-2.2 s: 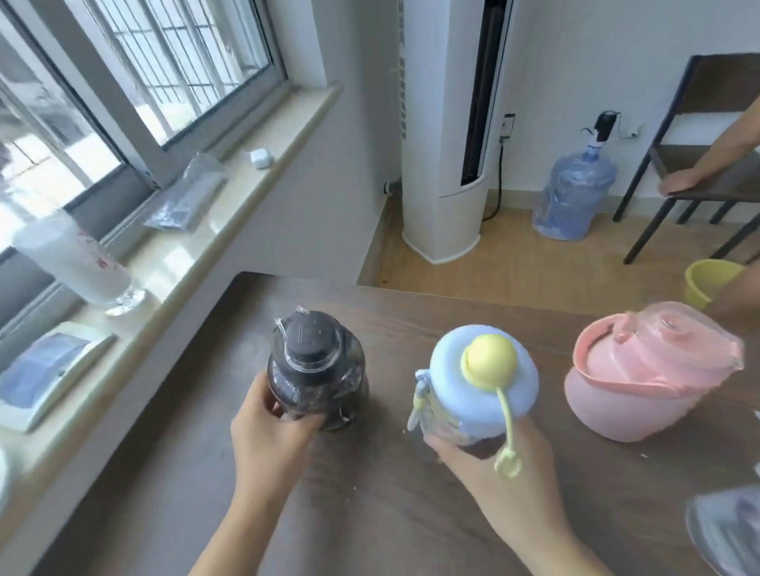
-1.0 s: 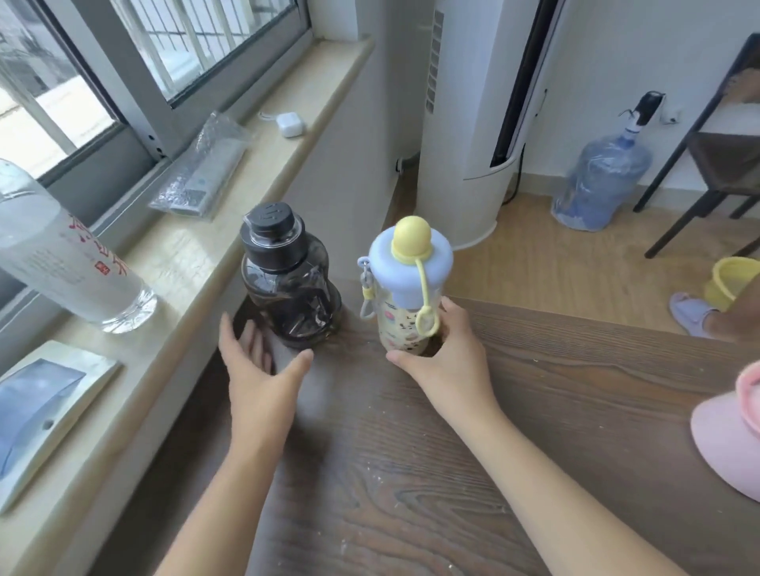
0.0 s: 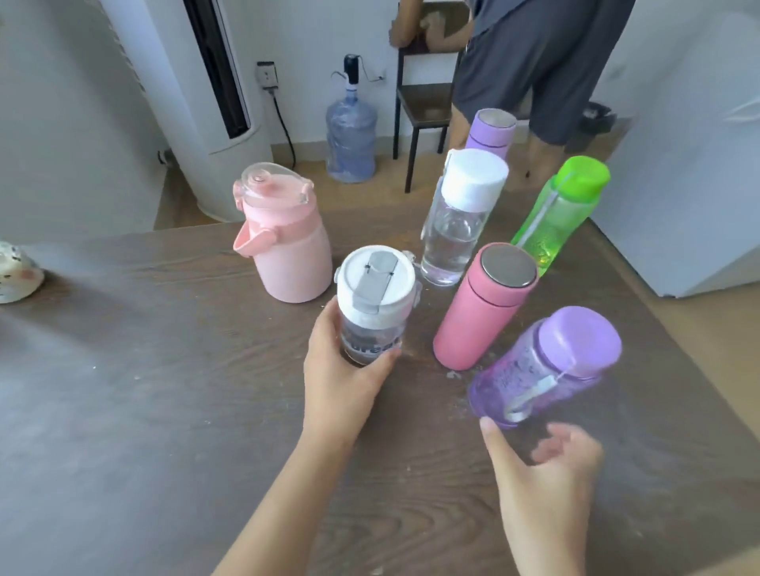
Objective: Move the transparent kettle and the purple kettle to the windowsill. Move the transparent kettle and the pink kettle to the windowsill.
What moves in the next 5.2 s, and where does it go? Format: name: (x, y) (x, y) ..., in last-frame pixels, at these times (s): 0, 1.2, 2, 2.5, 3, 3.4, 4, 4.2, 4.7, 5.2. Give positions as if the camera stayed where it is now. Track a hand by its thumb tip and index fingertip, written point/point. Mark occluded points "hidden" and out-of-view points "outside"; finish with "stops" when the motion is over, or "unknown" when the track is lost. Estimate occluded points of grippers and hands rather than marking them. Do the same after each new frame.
short clear bottle with grey-white flip lid: (375, 306) outside outside stops
translucent purple bottle: (544, 368) outside outside stops
tall clear bottle with white cap: (458, 219) (458, 219) (458, 219) (458, 219) (462, 213) (451, 211) (37, 417) outside outside outside
pink thermos with steel top: (483, 308) (483, 308) (483, 308) (483, 308) (486, 303) (485, 309) (257, 389) (66, 413) outside outside
left hand: (400, 351)/(356, 295) outside outside (239, 385)/(224, 360) (467, 269)/(417, 228) (460, 267)/(444, 250) (164, 436)/(92, 412) outside outside outside
right hand: (475, 426)/(532, 425) outside outside/(1, 329) (314, 413)/(323, 386) (442, 351)/(480, 316) (450, 357)/(477, 326) (231, 475)/(254, 414) (56, 507)/(87, 455) outside outside

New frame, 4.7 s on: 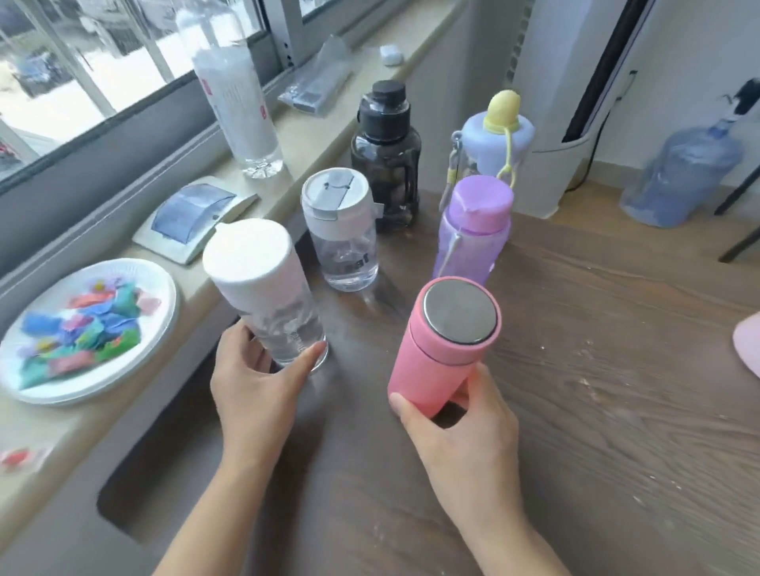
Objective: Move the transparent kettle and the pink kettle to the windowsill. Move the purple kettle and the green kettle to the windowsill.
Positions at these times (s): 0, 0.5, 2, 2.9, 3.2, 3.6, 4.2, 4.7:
pink thermos with steel top: (442, 348) (423, 356) hidden (421, 365) stops
purple thermos with steel top: hidden hidden outside outside outside (173, 469) (162, 462) (172, 464)
green translucent bottle: hidden hidden outside outside (515, 499) (374, 478) (350, 461) (299, 477)
left hand: (318, 348)/(276, 321) (324, 347)/(286, 309) outside (689, 564)/(630, 475) outside/(380, 538) (244, 479)/(204, 438) (242, 468)/(189, 424) outside
right hand: (392, 405)/(429, 372) (389, 415)/(431, 369) outside outside outside outside/(388, 572) outside/(373, 533) (530, 572)/(545, 510)

